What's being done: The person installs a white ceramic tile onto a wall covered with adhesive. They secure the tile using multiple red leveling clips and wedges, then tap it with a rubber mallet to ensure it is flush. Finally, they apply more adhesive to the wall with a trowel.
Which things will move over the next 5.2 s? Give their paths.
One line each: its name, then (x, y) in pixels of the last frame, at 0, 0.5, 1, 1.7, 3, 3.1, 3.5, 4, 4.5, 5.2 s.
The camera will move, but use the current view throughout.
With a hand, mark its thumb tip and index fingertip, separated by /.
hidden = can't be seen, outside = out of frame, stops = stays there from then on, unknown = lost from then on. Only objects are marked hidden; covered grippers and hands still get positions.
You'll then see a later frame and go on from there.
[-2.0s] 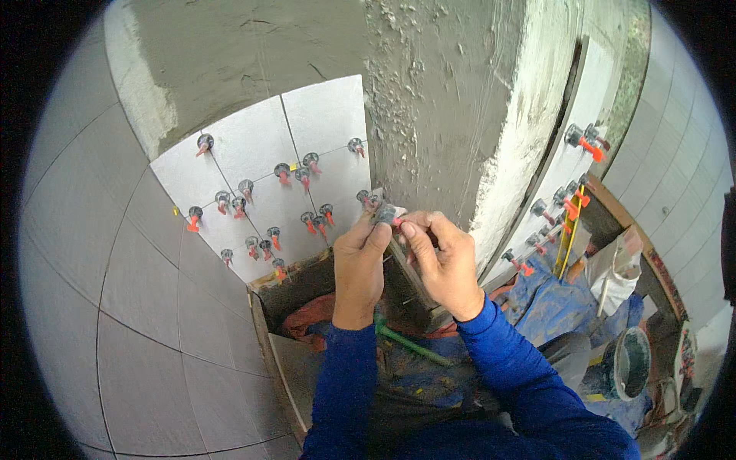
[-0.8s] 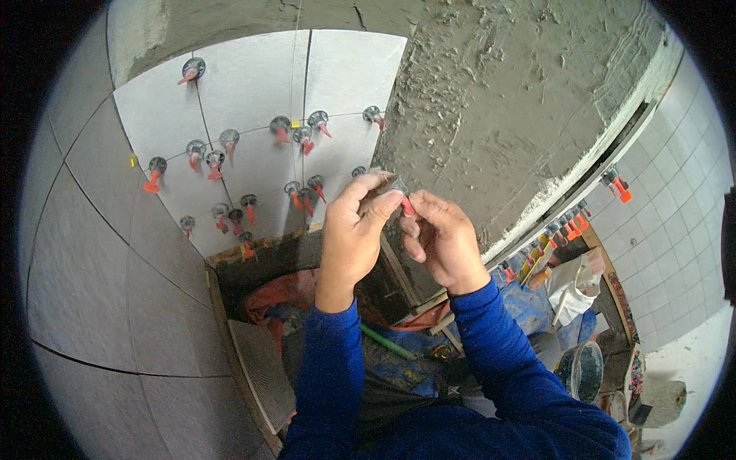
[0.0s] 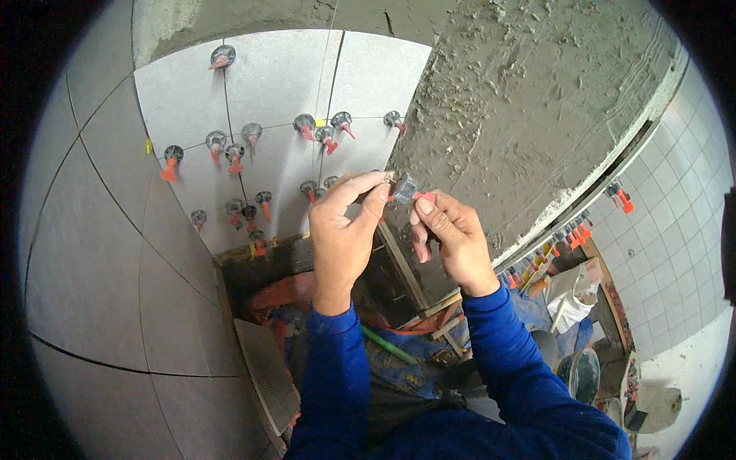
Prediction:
gray leveling clip with red key: (409, 191) (402, 191) (387, 203) (355, 190) (338, 50) (336, 50) (340, 51) (333, 58) stops
left hand: (382, 187)/(381, 176) (372, 190)/(376, 179) (364, 202)/(368, 188) (335, 192)/(335, 184) (321, 180)/(325, 180) (320, 176)/(325, 175) (291, 88)/(307, 97) (315, 59)/(341, 64) (306, 67)/(328, 72) (319, 55)/(345, 61)
right hand: (424, 202)/(412, 221) (416, 207)/(420, 214) (428, 223)/(407, 197) (388, 208)/(377, 187) (340, 58)/(350, 69) (334, 56)/(337, 73) (331, 57)/(315, 69) (316, 63)/(312, 71) (317, 70)/(310, 78) (314, 69)/(309, 82)

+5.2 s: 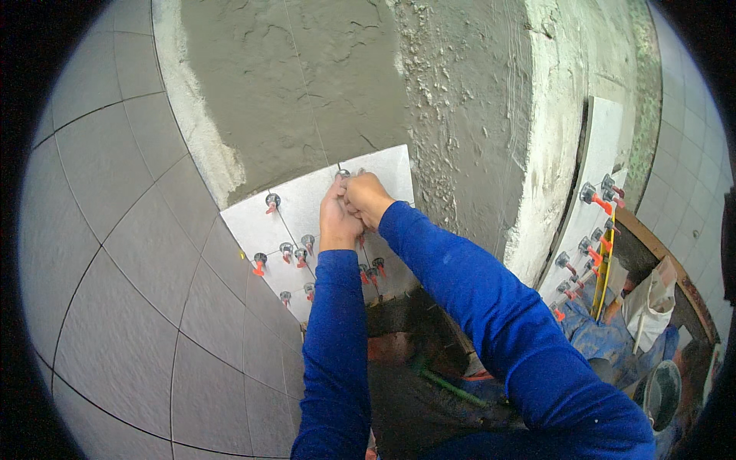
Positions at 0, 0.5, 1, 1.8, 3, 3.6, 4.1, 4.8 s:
left hand: (337, 176)/(356, 174) (342, 184)/(354, 180) (337, 176)/(348, 180) (343, 174)/(347, 181) (333, 184)/(355, 178) (351, 188)/(370, 168) (347, 183)/(377, 164) (343, 168)/(362, 158)
right hand: (340, 185)/(339, 195) (342, 180)/(343, 189) (340, 181)/(337, 194) (358, 170)/(370, 175) (368, 172)/(389, 148) (373, 172)/(389, 158) (382, 162)/(400, 156) (345, 181)/(360, 185)

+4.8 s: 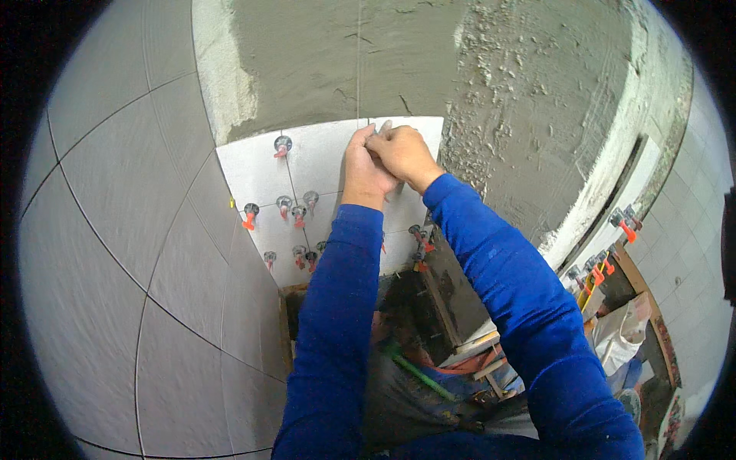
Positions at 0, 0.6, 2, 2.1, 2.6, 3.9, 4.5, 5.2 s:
left hand: (367, 126)/(390, 121) (379, 130)/(394, 129) (358, 146)/(374, 129) (358, 145)/(374, 129) (353, 139)/(374, 125) (278, 133)/(283, 123) (283, 159)/(283, 124) (325, 189)/(310, 175)
right hand: (368, 140)/(381, 149) (369, 141)/(378, 146) (366, 148)/(373, 137) (366, 148)/(374, 139) (365, 141)/(375, 141) (481, 396)/(485, 394) (479, 401)/(481, 396) (498, 394)/(497, 387)

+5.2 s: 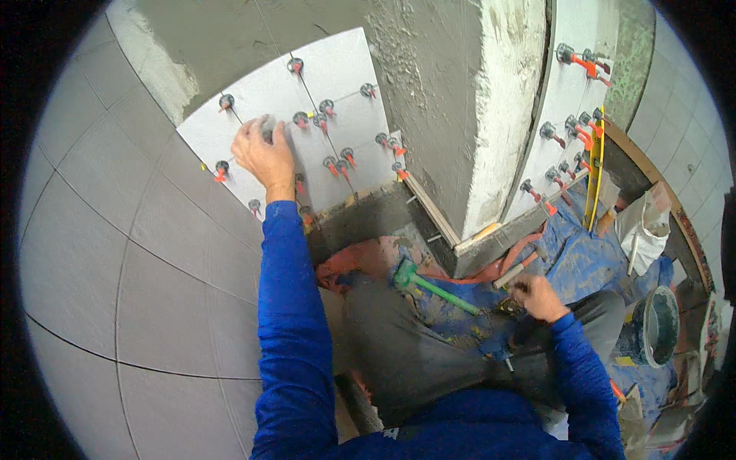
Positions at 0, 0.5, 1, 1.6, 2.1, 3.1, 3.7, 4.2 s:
left hand: (277, 125)/(260, 119) (312, 104)/(287, 107) (329, 117)/(348, 119) (334, 118)/(338, 95) (333, 115)/(338, 95) (332, 113)/(340, 95) (354, 123)/(363, 120) (369, 102)/(376, 97)
right hand: (515, 294)/(513, 287) (491, 291)/(491, 283) (429, 244)/(431, 238) (333, 112)/(345, 106) (333, 118)/(342, 106) (339, 123)/(346, 119) (486, 290)/(487, 284) (479, 293)/(478, 280)

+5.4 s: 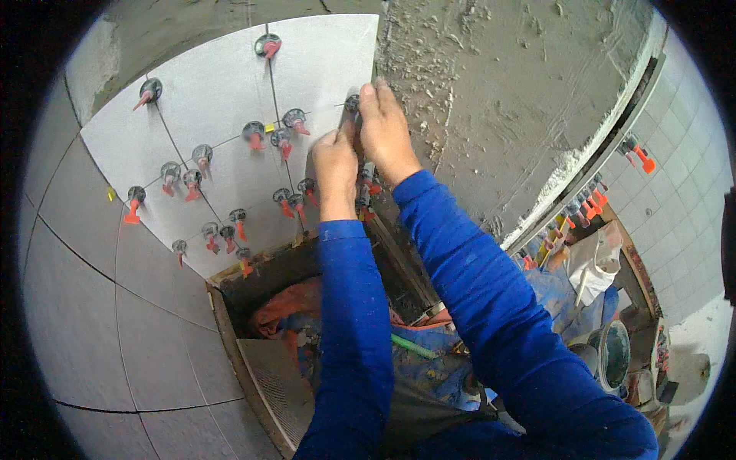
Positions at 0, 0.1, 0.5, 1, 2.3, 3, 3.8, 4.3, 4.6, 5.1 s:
left hand: (349, 123)/(361, 130) (348, 117)/(359, 131) (351, 115)/(348, 135) (353, 114)/(368, 119) (358, 100)/(359, 105) (358, 101)/(366, 104) (351, 116)/(373, 95) (347, 111)/(371, 100) (343, 117)/(370, 108) (342, 171)/(349, 171)
right hand: (367, 87)/(382, 84) (365, 78)/(377, 78) (377, 75)/(362, 84) (364, 101)/(378, 98) (359, 115)/(371, 126) (364, 117)/(374, 123) (362, 113)/(370, 116) (361, 113)/(368, 110) (360, 143)/(364, 128) (467, 248)/(508, 197)

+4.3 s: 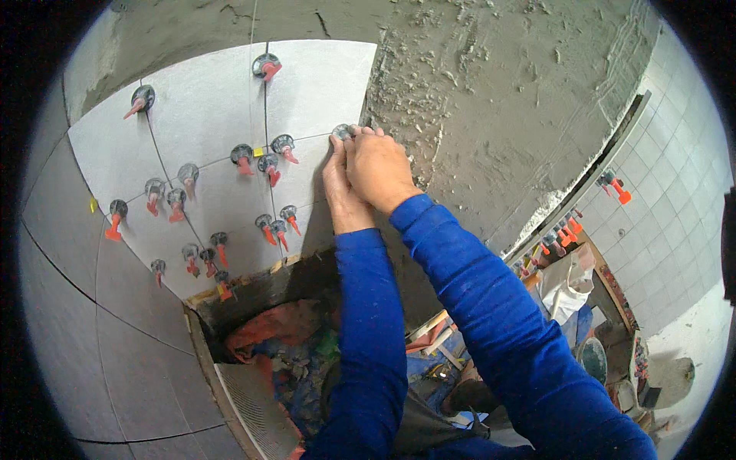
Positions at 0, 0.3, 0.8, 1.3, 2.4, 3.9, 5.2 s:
left hand: (333, 138)/(357, 128) (329, 144)/(355, 137) (325, 200)/(332, 200) (341, 219)/(347, 220) (335, 211)/(337, 212) (276, 200)/(277, 198) (286, 207)/(287, 205)
right hand: (348, 142)/(354, 138) (347, 173)/(350, 158) (448, 279)/(490, 231) (456, 284)/(490, 241) (468, 284)/(510, 249) (278, 127)/(356, 53) (446, 306)/(467, 291)

